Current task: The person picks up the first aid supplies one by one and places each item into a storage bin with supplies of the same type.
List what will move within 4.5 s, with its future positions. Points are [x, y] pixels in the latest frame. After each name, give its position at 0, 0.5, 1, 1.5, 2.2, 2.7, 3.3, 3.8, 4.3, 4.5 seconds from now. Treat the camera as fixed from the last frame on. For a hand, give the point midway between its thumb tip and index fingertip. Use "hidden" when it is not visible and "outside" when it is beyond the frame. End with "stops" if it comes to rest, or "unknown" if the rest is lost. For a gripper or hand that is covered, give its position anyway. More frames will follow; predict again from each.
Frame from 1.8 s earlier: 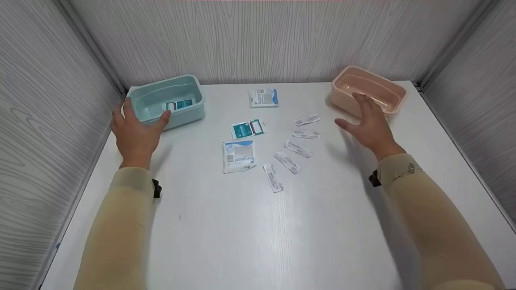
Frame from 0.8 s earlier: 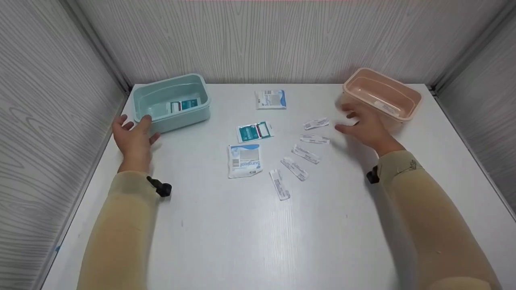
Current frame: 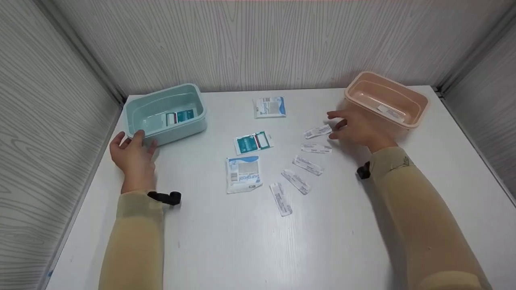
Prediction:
white wrapped adhesive bandage: [318, 131] [318, 132] [324, 130] [335, 125] [341, 129] [362, 117] [394, 95] [397, 115] stops
left hand: [131, 127] [132, 128] [131, 132] [129, 134] [132, 136] [128, 137] stops
right hand: [324, 123] [324, 124] [331, 125] [343, 122] [350, 127] [370, 117] [399, 96] [404, 91] [396, 93] [390, 94]

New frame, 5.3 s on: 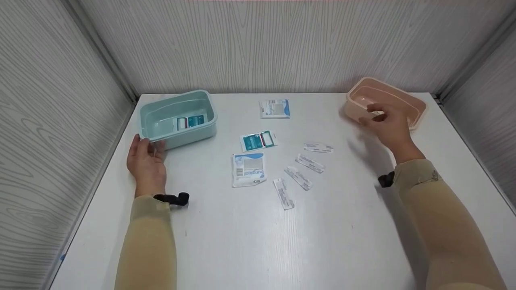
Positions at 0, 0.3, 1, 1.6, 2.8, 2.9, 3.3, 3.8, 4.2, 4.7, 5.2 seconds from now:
white wrapped adhesive bandage: [318, 147] [318, 147] [318, 147] [317, 148] [319, 149] [318, 149] [322, 140] [337, 126] [354, 110] [378, 100] [394, 95]
right hand: [359, 110] [348, 117] [328, 137] [319, 144] [323, 147] [324, 147] [326, 141] [340, 128] [360, 114] [379, 104] [394, 99]

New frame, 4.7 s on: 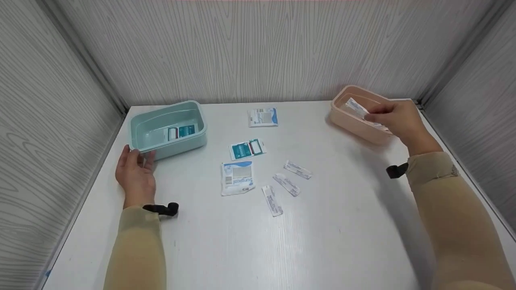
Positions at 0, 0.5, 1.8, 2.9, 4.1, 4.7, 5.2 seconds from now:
white wrapped adhesive bandage: [358, 108] [374, 103] hidden [376, 123] stops
right hand: [360, 112] [375, 106] [358, 120] [330, 140] [302, 170] stops

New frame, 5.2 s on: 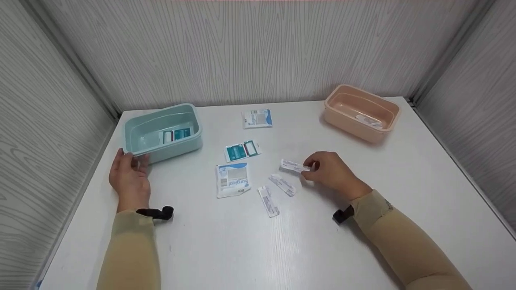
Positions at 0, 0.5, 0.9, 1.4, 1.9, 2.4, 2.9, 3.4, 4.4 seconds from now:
white wrapped adhesive bandage: [294, 166] [293, 164] [292, 164] [300, 149] [321, 134] [334, 121] [345, 120] [361, 115] [366, 120]
right hand: [300, 167] [298, 165] [298, 165] [306, 151] [328, 138] [343, 125] [350, 125] [365, 119] [371, 109]

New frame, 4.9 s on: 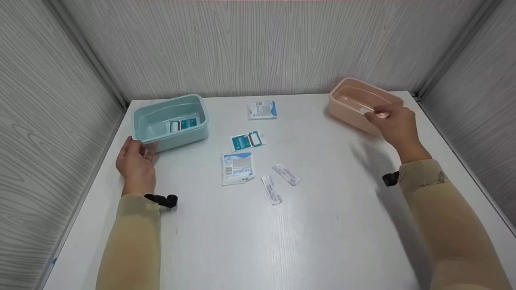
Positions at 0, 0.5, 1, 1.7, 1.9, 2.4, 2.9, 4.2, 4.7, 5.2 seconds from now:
white wrapped adhesive bandage: [285, 174] [285, 174] [285, 174] [285, 174] [285, 174] [285, 174] [285, 174] [285, 172] [286, 170] [291, 163]
right hand: [365, 106] [343, 115] [322, 128] [311, 132] [311, 133] [300, 143] [288, 155] [287, 172] [289, 170] [293, 163]

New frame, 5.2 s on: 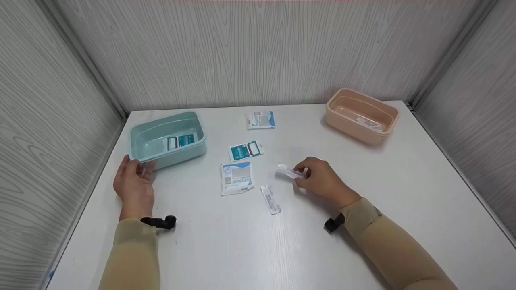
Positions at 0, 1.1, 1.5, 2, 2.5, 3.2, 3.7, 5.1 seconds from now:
white wrapped adhesive bandage: [289, 172] [311, 149] [318, 140] [329, 130] [338, 120] [359, 104] [366, 103] hidden
right hand: [292, 173] [314, 150] [320, 141] [332, 133] [342, 122] [361, 107] [367, 106] [343, 115]

